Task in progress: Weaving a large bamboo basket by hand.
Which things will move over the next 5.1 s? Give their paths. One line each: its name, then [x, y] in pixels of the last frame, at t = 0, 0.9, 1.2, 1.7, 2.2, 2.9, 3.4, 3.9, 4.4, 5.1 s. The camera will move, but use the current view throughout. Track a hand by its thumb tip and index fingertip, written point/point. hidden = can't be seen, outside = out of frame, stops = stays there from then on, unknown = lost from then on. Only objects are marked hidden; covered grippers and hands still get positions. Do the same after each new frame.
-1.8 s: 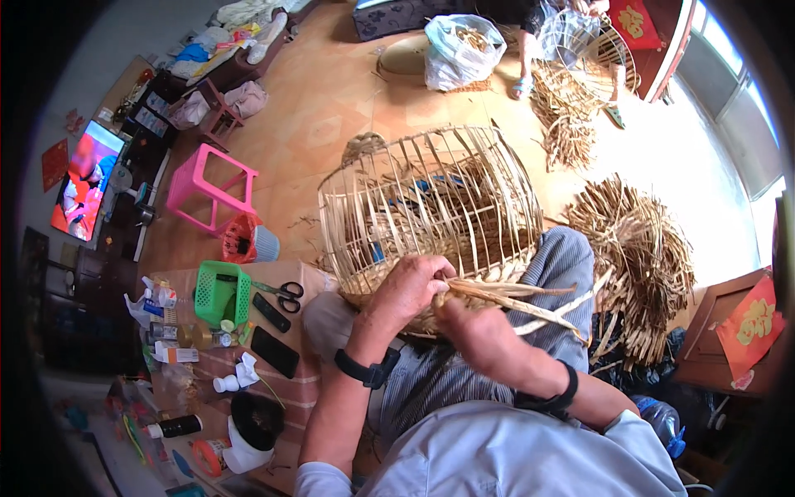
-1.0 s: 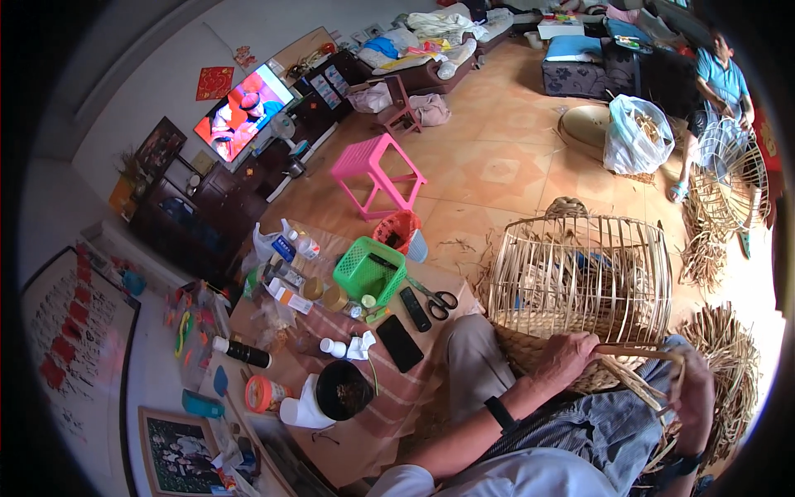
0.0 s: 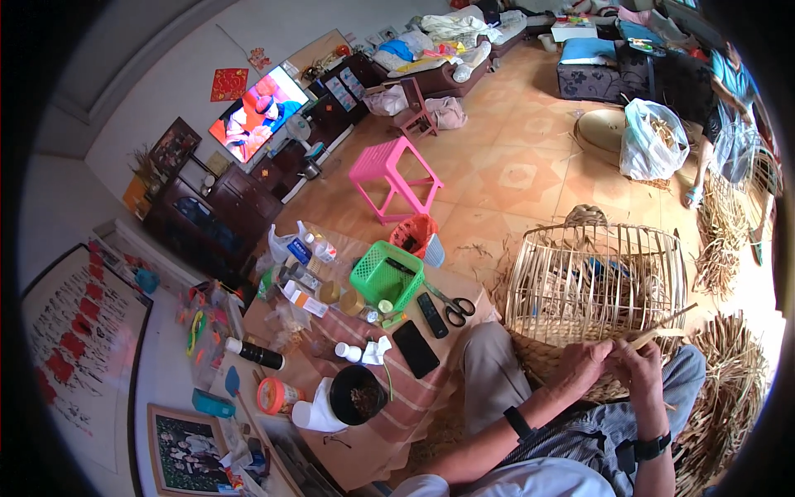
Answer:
bunch of dried weaving strands: [641, 342] [628, 297] [635, 300] [627, 299] [627, 303] [631, 333] [628, 367] [639, 373] [636, 385] [634, 391]
left hand: [606, 354]/[605, 350] [619, 369]/[610, 355] [612, 368]/[612, 358] [612, 360]/[612, 353] [617, 353]/[611, 353] [618, 352]/[613, 350] [618, 352]/[612, 350] [618, 352]/[613, 351] [606, 351]/[611, 346] [603, 364]/[608, 351]
right hand: [625, 339]/[624, 340] [629, 330]/[629, 331] [625, 335]/[631, 329] [624, 324]/[628, 325] [628, 340]/[633, 323] [630, 359]/[636, 353] [659, 365]/[652, 379] [692, 402]/[690, 390] [663, 397]/[661, 401] [620, 374]/[629, 367]

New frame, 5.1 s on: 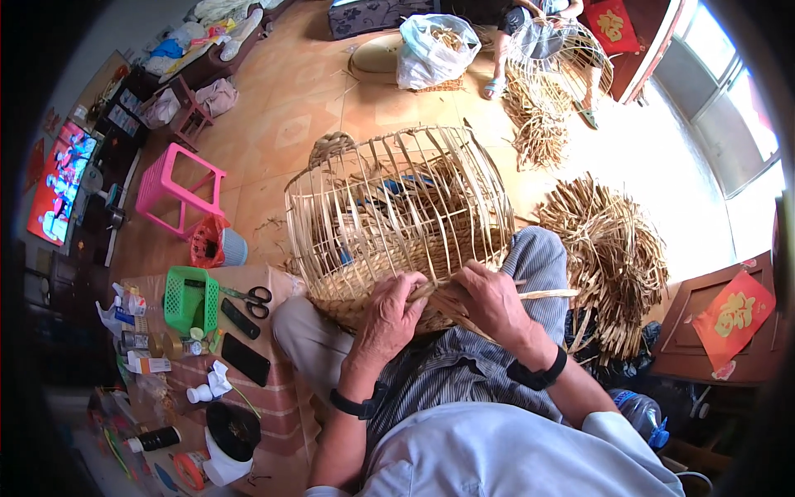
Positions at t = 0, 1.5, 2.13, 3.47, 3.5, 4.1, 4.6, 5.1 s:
bunch of dried weaving strands: [478, 304] [486, 295] [505, 284] [460, 215] [458, 215] [447, 226] [469, 254] [454, 234]
left hand: [422, 294]/[421, 278] [435, 285]/[437, 281] [447, 294]/[442, 278] [456, 281]/[444, 273] [457, 281]/[446, 273] [446, 272]/[439, 269] [455, 270]/[442, 272] [454, 272]/[440, 272]
right hand: [452, 293]/[459, 282] [466, 322]/[469, 297] [571, 283]/[560, 272] [444, 245]/[448, 246] [445, 244]/[448, 245] [452, 243]/[451, 222] [495, 264]/[501, 255] [478, 227]/[480, 215]

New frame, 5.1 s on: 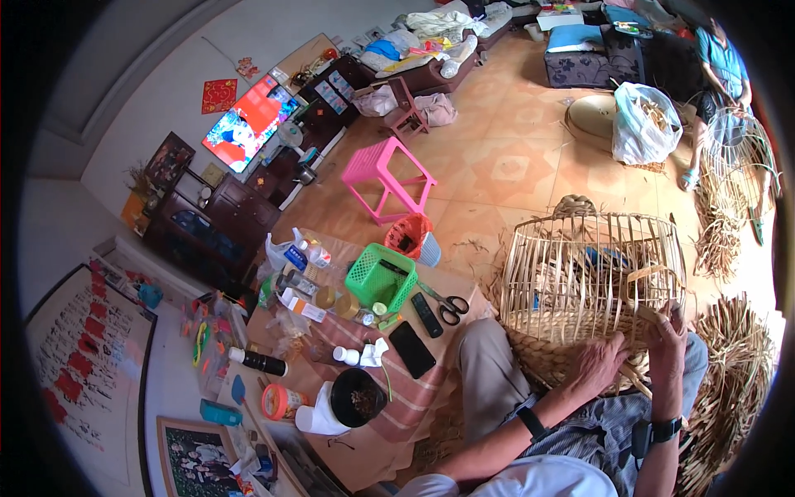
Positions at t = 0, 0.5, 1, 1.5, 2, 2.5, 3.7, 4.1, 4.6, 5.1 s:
bunch of dried weaving strands: [640, 317] [635, 341] [631, 335] [609, 367] [602, 384] [620, 384] [624, 378] [634, 388] [608, 391] [605, 385]
left hand: [626, 350]/[616, 345] [627, 352]/[616, 350] [626, 357]/[611, 357] [596, 350]/[582, 350] [594, 349]/[583, 346] [584, 341]/[580, 342] [596, 351]/[596, 345] stops
right hand: [660, 318]/[664, 308] [653, 356]/[657, 350] [634, 355]/[643, 359] [627, 320]/[629, 325] [603, 419]/[606, 424] [738, 394]/[728, 394] [577, 397]/[582, 390] [587, 379]/[588, 366] [596, 364]/[610, 368] [608, 369]/[613, 370]

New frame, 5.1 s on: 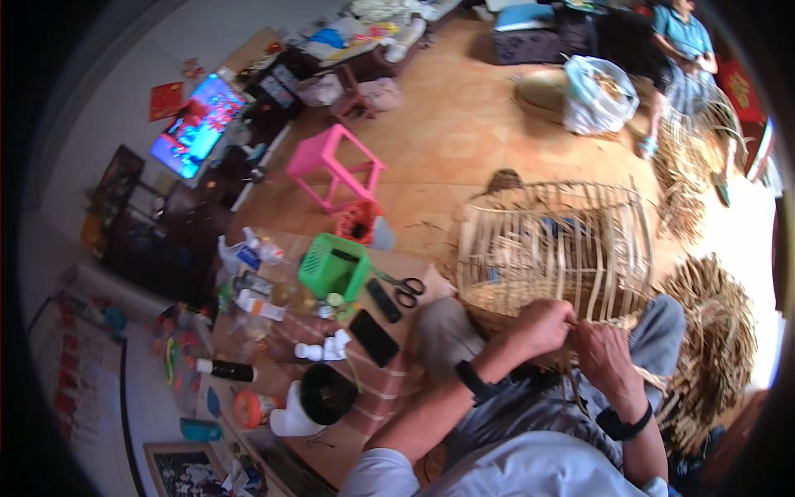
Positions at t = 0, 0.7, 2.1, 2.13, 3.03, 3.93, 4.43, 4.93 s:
bunch of dried weaving strands: [578, 354] [568, 349] [581, 341] [581, 341] [576, 344] [590, 309] [590, 305] [603, 337]
left hand: [566, 325]/[568, 318] [563, 319]/[570, 318] [563, 304]/[565, 292] [564, 300]/[567, 285] [573, 302]/[571, 300] [574, 307]/[575, 298] stops
right hand: [579, 338]/[584, 338] [576, 333]/[580, 335] [585, 307]/[593, 300] [585, 305]/[593, 296] [585, 306]/[598, 306] [628, 270]/[618, 278] [643, 257]/[630, 257] [691, 263]/[693, 237]

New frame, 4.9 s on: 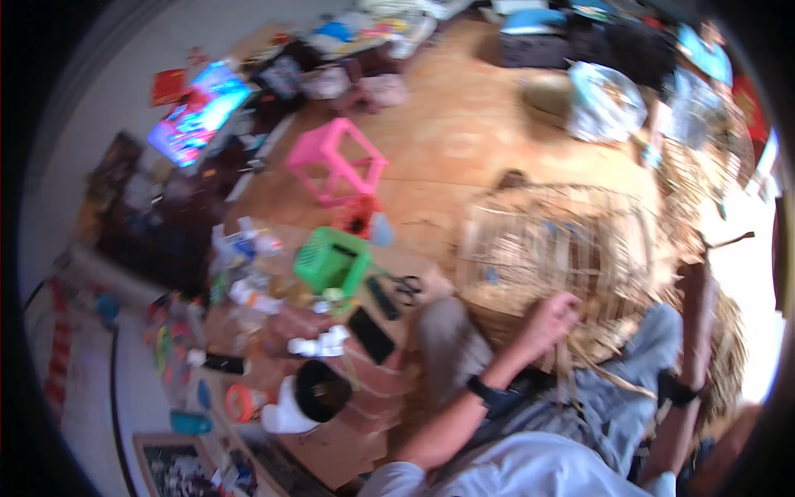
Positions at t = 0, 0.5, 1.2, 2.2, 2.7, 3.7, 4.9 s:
bunch of dried weaving strands: [602, 342] [572, 343] [586, 327] [567, 321] [564, 324] [584, 320] [569, 334]
left hand: [576, 314]/[577, 304] [568, 311]/[566, 309] [570, 329]/[574, 315] [569, 335]/[574, 323] [566, 335]/[568, 325] [569, 327]/[564, 321] [566, 329]/[561, 323]
right hand: [690, 273]/[694, 248] [578, 341]/[580, 322] [587, 351]/[586, 332] [585, 350]/[586, 338] [584, 341]/[589, 333] [582, 343]/[589, 337] [580, 347]/[586, 348]

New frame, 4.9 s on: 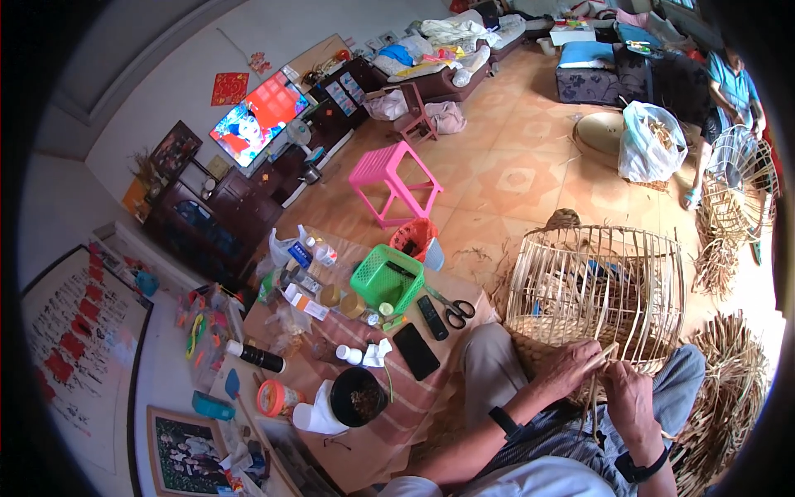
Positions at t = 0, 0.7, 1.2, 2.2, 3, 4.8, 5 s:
bunch of dried weaving strands: [601, 367] [605, 383] [626, 387] [627, 378] [644, 356] [614, 348] [616, 346]
left hand: [598, 362]/[595, 356] [573, 333]/[592, 326] [595, 362]/[609, 355] [596, 379]/[608, 361] [613, 368]/[611, 358] [620, 358]/[612, 360] [621, 355]/[612, 356]
right hand: [610, 380]/[615, 381] [606, 407]/[617, 407] [675, 388]/[667, 400] [648, 386]/[639, 399] [625, 376]/[630, 368] [638, 368]/[640, 360] [635, 355]/[637, 353]

